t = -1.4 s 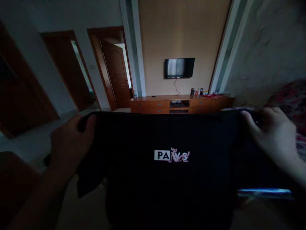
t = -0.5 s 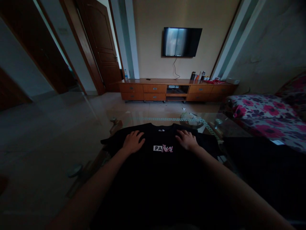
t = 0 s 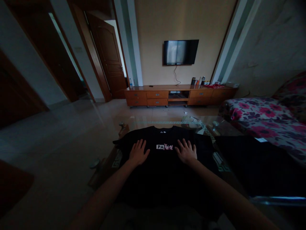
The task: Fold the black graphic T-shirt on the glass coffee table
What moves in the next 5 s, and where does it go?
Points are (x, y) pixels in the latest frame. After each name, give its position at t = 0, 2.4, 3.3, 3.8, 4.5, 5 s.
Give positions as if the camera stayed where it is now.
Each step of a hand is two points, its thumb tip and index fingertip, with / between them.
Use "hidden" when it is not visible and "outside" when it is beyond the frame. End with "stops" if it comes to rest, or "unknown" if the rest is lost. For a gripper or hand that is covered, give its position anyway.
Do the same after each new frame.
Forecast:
black graphic T-shirt: (165, 167) (168, 184) (174, 191) (174, 183) (169, 177) (167, 177)
right hand: (176, 146)/(179, 140) (182, 166)/(185, 155) unknown

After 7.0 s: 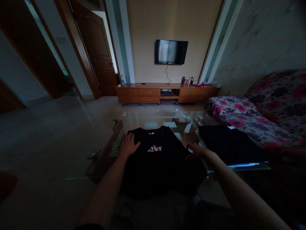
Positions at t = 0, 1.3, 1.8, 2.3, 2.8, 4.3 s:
black graphic T-shirt: (159, 162) (156, 163) (156, 162) (156, 162) (156, 161) (158, 155)
right hand: (188, 160)/(187, 150) (167, 140)/(170, 133) (169, 142)/(167, 140) (167, 147)/(166, 138) (171, 137)/(173, 136) (176, 139)/(178, 133)

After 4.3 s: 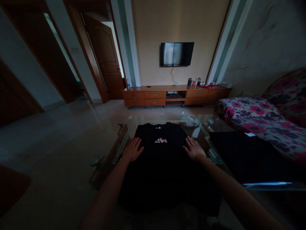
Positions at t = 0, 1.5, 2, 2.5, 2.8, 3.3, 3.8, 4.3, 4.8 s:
black graphic T-shirt: (164, 164) (165, 174) (165, 175) (166, 176) (166, 177) (167, 163) (167, 162) (170, 194) (166, 177)
left hand: (143, 147)/(141, 140) (115, 179)/(108, 192) unknown
right hand: (184, 147)/(186, 139) (222, 187)/(230, 197) unknown

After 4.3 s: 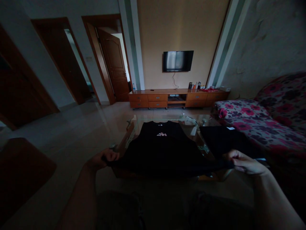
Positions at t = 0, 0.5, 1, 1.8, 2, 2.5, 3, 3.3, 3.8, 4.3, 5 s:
black graphic T-shirt: (164, 151) (163, 149) (163, 149) (163, 146) stops
left hand: (105, 167)/(107, 163) (122, 144)/(124, 142) (134, 145)/(131, 138) (152, 149)/(153, 143) (153, 149)/(151, 143) (159, 152)/(159, 145) (152, 153)/(149, 144) (143, 150)/(137, 142) (140, 150)/(134, 145) (159, 150)/(157, 141) (143, 144)/(136, 137)
right hand: (233, 160)/(231, 164) (206, 140)/(208, 141) (192, 144)/(193, 140) (172, 150)/(172, 144) (174, 147)/(177, 141) (161, 147)/(164, 142) (170, 152)/(174, 144) (187, 151)/(192, 145) (187, 151)/(193, 145) (160, 147)/(163, 141) (187, 144)/(192, 139)

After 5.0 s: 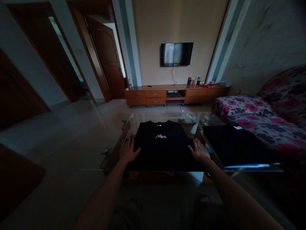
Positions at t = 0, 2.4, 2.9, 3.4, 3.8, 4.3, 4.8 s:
black graphic T-shirt: (163, 148) (162, 152) stops
left hand: (140, 148)/(132, 140) (129, 141)/(131, 139) (126, 160)/(131, 158) (149, 158)/(145, 145) (154, 160)/(150, 144) (160, 149)/(161, 141) (160, 148)/(160, 139)
right hand: (189, 146)/(194, 141) (196, 135)/(194, 138) (197, 153)/(194, 155) (178, 157)/(179, 145) (173, 156)/(175, 144) (159, 146)/(161, 139) (158, 145)/(160, 139)

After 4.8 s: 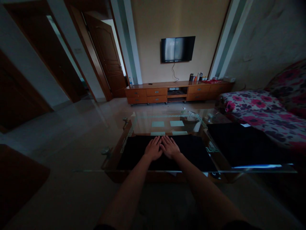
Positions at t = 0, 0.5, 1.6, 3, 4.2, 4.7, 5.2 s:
black graphic T-shirt: (164, 153) (165, 152) (165, 152) (165, 149) (166, 150) (170, 153) (176, 153)
left hand: (162, 148)/(163, 138) (155, 146)/(151, 136) (147, 150)/(146, 146) (146, 152)/(142, 141) unknown
right hand: (160, 144)/(162, 138) (171, 143)/(173, 136) (180, 146)/(186, 140) (188, 147)/(190, 139) (174, 152)/(176, 151) (154, 145)/(152, 147) unknown

